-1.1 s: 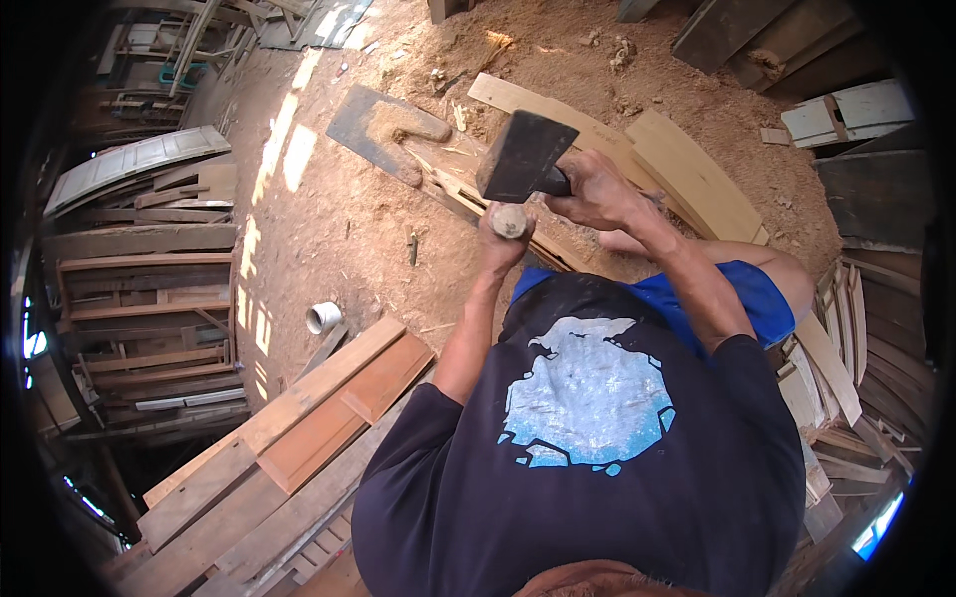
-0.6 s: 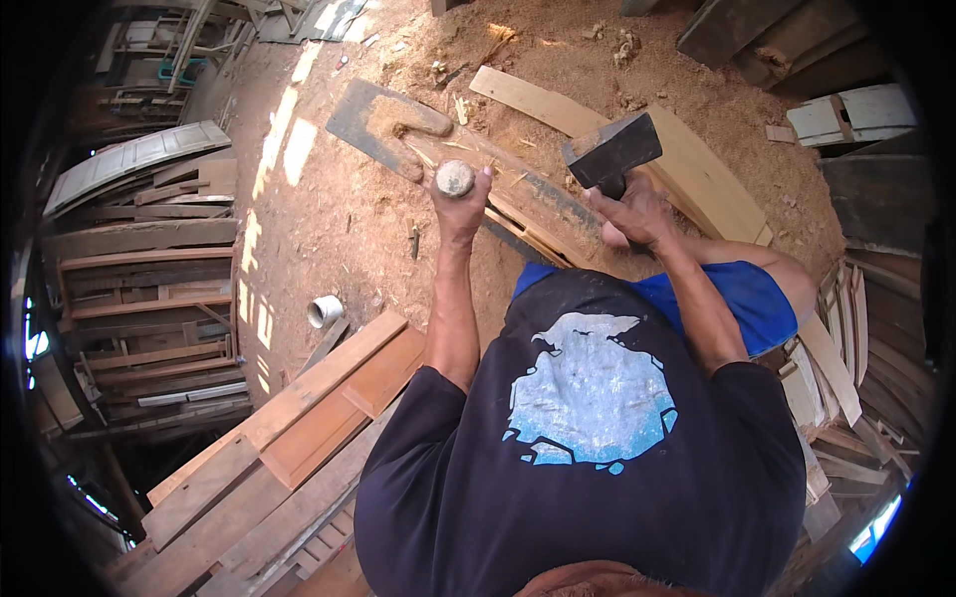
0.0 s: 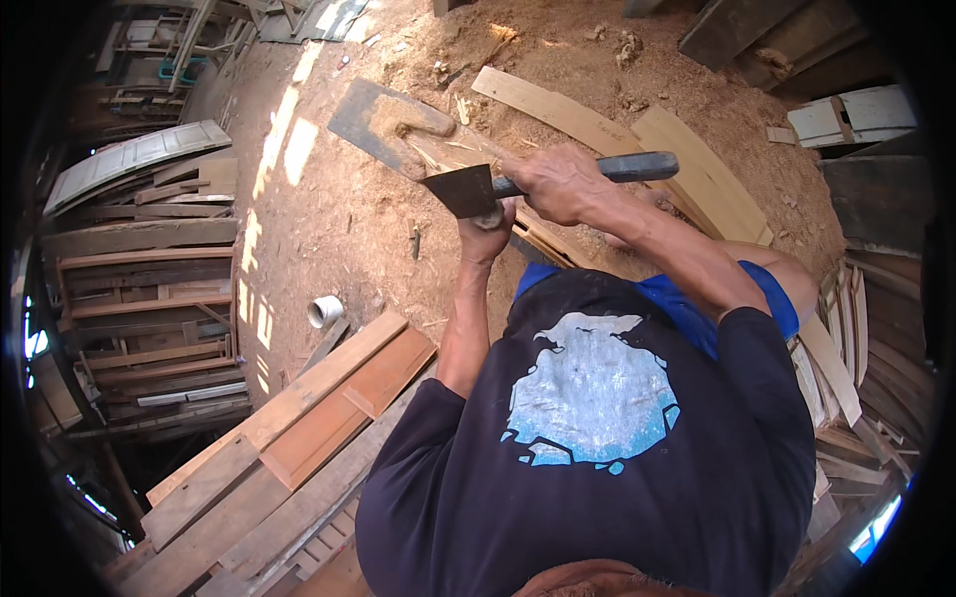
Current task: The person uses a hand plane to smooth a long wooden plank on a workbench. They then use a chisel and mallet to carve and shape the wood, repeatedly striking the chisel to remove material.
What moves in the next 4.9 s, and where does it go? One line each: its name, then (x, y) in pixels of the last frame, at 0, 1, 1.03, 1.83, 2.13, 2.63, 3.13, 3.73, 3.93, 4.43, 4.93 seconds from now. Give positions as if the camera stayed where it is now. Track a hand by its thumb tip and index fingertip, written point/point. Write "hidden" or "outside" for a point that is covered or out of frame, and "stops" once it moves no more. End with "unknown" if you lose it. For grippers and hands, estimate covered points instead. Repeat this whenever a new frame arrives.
hatchet with dark head and black handle: (478, 190) (458, 170) (454, 160) (463, 167) (459, 121) (469, 177) (539, 57) (576, 28) (569, 22) (456, 96) (461, 71)
wooden-handled chisel: (487, 218) (472, 213) (465, 211) (476, 197) (467, 192) (490, 209) (432, 150) (433, 145) (441, 144) stops
left hand: (516, 206)/(502, 191) (498, 201)/(480, 185) (492, 197)/(473, 180) (495, 187)/(485, 175) (496, 184)/(483, 183) (511, 190)/(500, 176) (463, 139)/(447, 137) (461, 138)/(448, 135) (468, 139)/(454, 136) stops
right hand: (523, 190)/(519, 180) (507, 201)/(496, 176) (502, 195)/(489, 167) (505, 179)/(499, 164) (503, 159)/(493, 134) (521, 193)/(518, 177) (504, 128)/(506, 106) (519, 106)/(520, 91) (511, 93)/(515, 81) (482, 146)/(473, 119) (476, 126)/(479, 105)

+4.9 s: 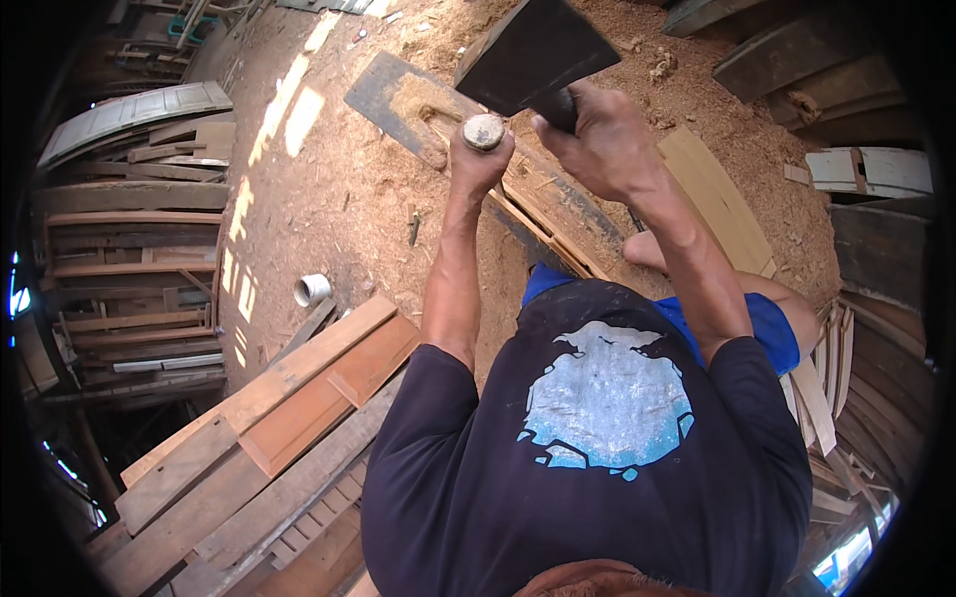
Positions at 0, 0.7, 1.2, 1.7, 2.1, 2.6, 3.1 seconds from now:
hatchet with dark head and black handle: (536, 63) (569, 49) (529, 77) (528, 95) (550, 64) (520, 152) (509, 168)
wooden-handled chisel: (482, 131) (484, 137) (482, 144) (507, 147) (492, 151) (517, 183) (506, 203)
left hand: (511, 132)/(502, 125) (514, 139)/(503, 131) (511, 146)/(500, 135) (535, 148)/(525, 139) (525, 153)/(514, 149) (542, 167)/(530, 144) (531, 195)/(519, 175)
right hand: (542, 125)/(547, 103) (571, 115)/(574, 90) (554, 136)/(554, 106) (559, 147)/(560, 122) (570, 132)/(565, 99) (563, 179)/(565, 159) (546, 201)/(536, 171)

